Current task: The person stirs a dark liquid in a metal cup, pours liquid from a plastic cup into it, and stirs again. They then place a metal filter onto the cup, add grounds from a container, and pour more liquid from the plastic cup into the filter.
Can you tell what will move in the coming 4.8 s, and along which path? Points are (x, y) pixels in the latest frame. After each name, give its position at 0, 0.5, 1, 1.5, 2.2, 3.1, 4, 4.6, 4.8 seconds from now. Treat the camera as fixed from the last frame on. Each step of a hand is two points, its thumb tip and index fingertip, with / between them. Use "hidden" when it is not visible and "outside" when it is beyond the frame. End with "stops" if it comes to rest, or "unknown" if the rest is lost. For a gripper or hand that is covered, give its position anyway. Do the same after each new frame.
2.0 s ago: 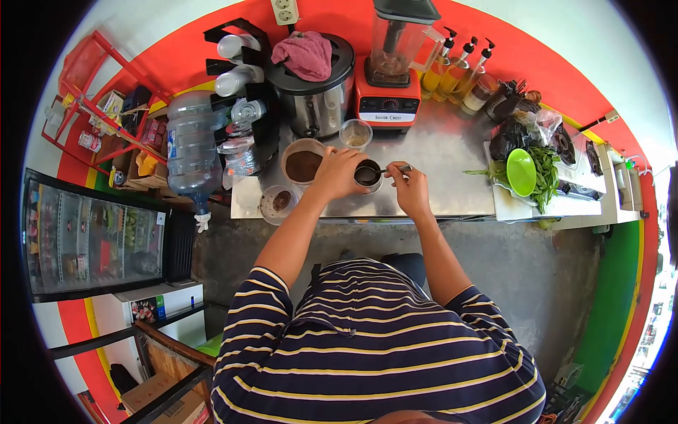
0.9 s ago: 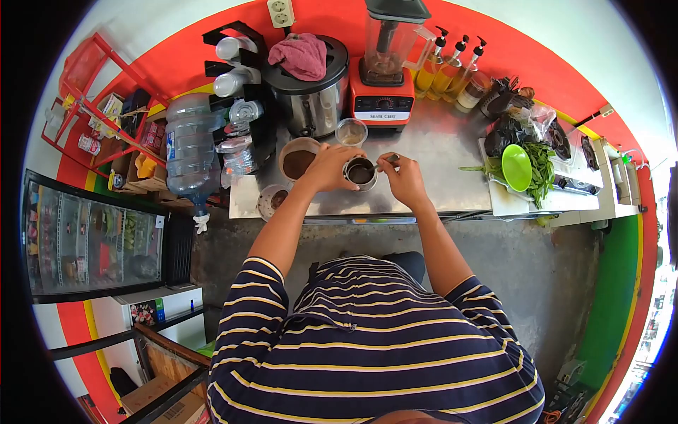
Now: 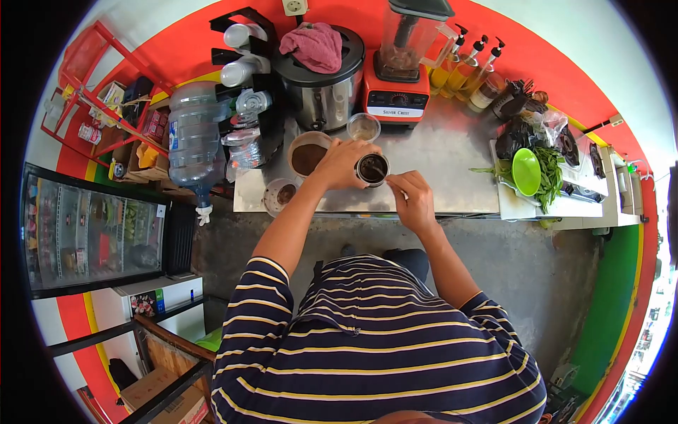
metal filter cup with handle: (372, 167) (372, 167) (374, 163) (368, 157) (375, 160) (364, 157) (302, 181) (245, 237) (244, 243)
metal spoon: (388, 180) (390, 178) (392, 177) (415, 173) (406, 173) (400, 172) (391, 174) stops
left hand: (365, 183)/(378, 153) (364, 184)/(377, 152) (371, 180)/(383, 149) (359, 169)/(381, 149) (360, 168)/(386, 161) (360, 172)/(370, 145) (314, 195)/(288, 166) (258, 241)/(228, 228) (258, 247)/(228, 237)
right hand: (391, 183)/(388, 177) (395, 181)/(392, 174) (396, 181)/(392, 174) (430, 170)/(424, 170) (415, 168)/(411, 169) (411, 169)/(406, 168) (399, 163)/(405, 151) (294, 200)/(295, 203) (291, 194)/(291, 199)

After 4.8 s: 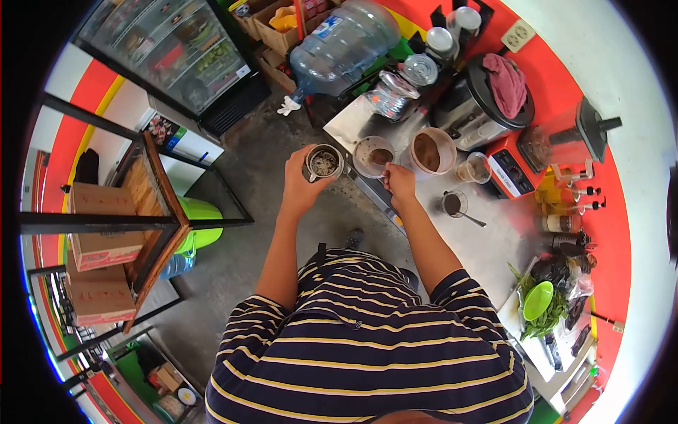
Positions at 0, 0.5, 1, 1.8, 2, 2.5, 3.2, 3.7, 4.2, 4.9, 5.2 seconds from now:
metal filter cup with handle: (324, 162) (336, 167) (366, 169) (361, 169) (358, 170) (318, 170) (302, 178) (371, 150) (377, 157) (387, 137) (417, 133)
round translucent plastic lid: (373, 156) (373, 156) (373, 156) (373, 156) (373, 156) (370, 157) (363, 154) (440, 148) (440, 147) (426, 145) (440, 156)
small metal filter press disc: (380, 157) (379, 151) (367, 170) (362, 170) (360, 171) (319, 170) (303, 179) (371, 152) (376, 159) (386, 140) (416, 135)
left hand: (332, 176)/(316, 145) (344, 182)/(331, 149) (371, 187)/(364, 153) (366, 187)/(363, 153) (361, 188)/(357, 155) (328, 182)/(312, 153) (310, 191)/(293, 165) (374, 169)/(366, 131) (382, 176)/(368, 139) (388, 156)/(383, 118) (415, 152)/(417, 113)
right hand: (384, 160)/(380, 164) (387, 160)/(387, 163) (377, 178)/(378, 176) (376, 178)/(376, 177) (376, 178)/(374, 175) (365, 173)/(382, 140) (349, 171)/(369, 134) (422, 164)/(455, 132) (414, 161)/(438, 131) (403, 165)/(417, 130) (410, 171)/(451, 136)

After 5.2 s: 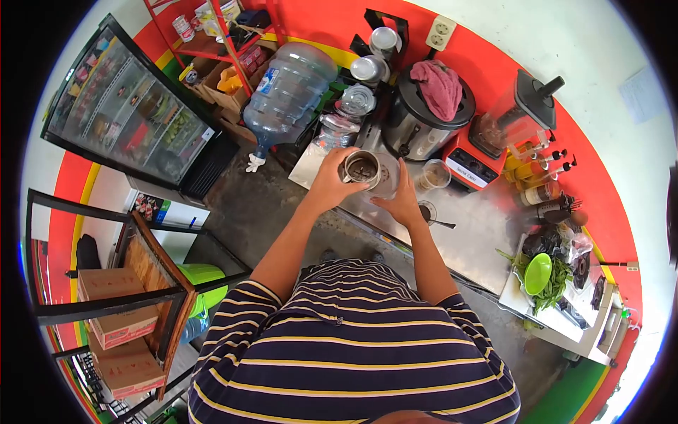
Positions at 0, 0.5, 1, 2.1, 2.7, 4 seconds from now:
metal filter cup with handle: (361, 167) (381, 170) stops
small metal filter press disc: (361, 170) (381, 172) stops
clear plastic cup: (433, 175) (433, 175) (433, 175) (433, 175) (435, 175) (440, 196)
left hand: (366, 184)/(358, 148) (381, 192)/(373, 149) (368, 196)/(357, 156) (364, 214)/(361, 195) (432, 189)/(430, 161) (412, 215)/(413, 188)
right hand: (371, 198)/(400, 154) (373, 198)/(403, 159) (374, 201)/(404, 167) (424, 202)/(437, 188) (463, 203)/(467, 196) (443, 206)/(446, 180)

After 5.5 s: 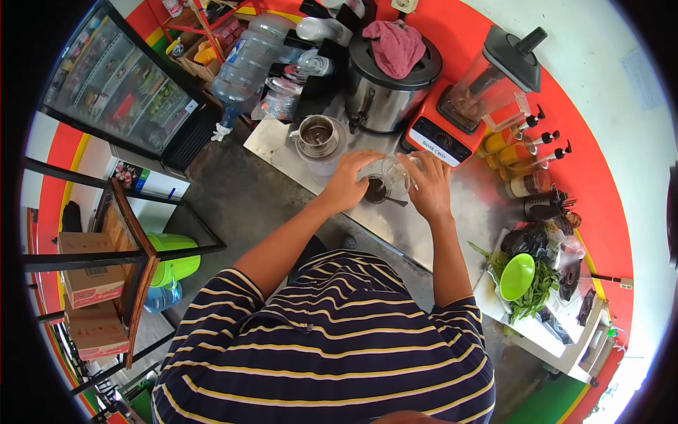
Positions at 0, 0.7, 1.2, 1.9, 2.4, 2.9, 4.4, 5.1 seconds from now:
metal spoon: (395, 200) (395, 200) (395, 200) (395, 200) (398, 187) (403, 186) (403, 185) (397, 188)
clear plastic cup: (394, 173) (399, 163) (388, 140) stops
left hand: (363, 178)/(383, 153) (362, 182)/(372, 153) (350, 185)/(355, 157) (370, 207)/(373, 168) stops
right hand: (409, 175)/(399, 152) (398, 174)/(404, 143) (379, 149)/(393, 127) (395, 201)/(401, 175) (399, 179)/(396, 182) (413, 175)/(403, 182) (410, 176)/(402, 179) (395, 182)/(392, 181)

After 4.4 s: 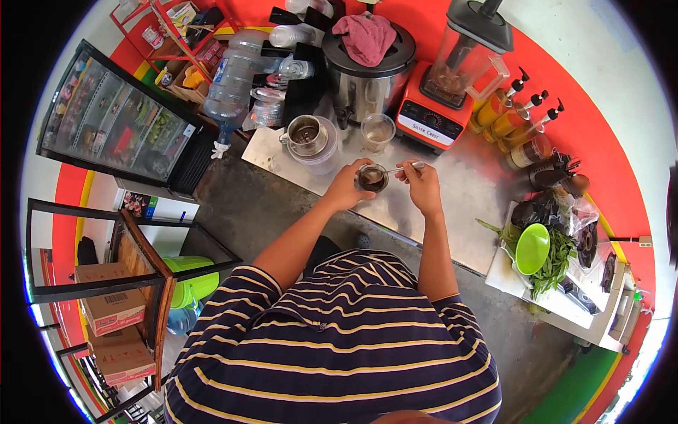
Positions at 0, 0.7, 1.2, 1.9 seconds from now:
metal spoon: (398, 170) (393, 175) (400, 171) (386, 179)
right hand: (404, 160)/(397, 165) (390, 168)/(387, 168) (409, 161)/(401, 167) (385, 177)/(380, 172)

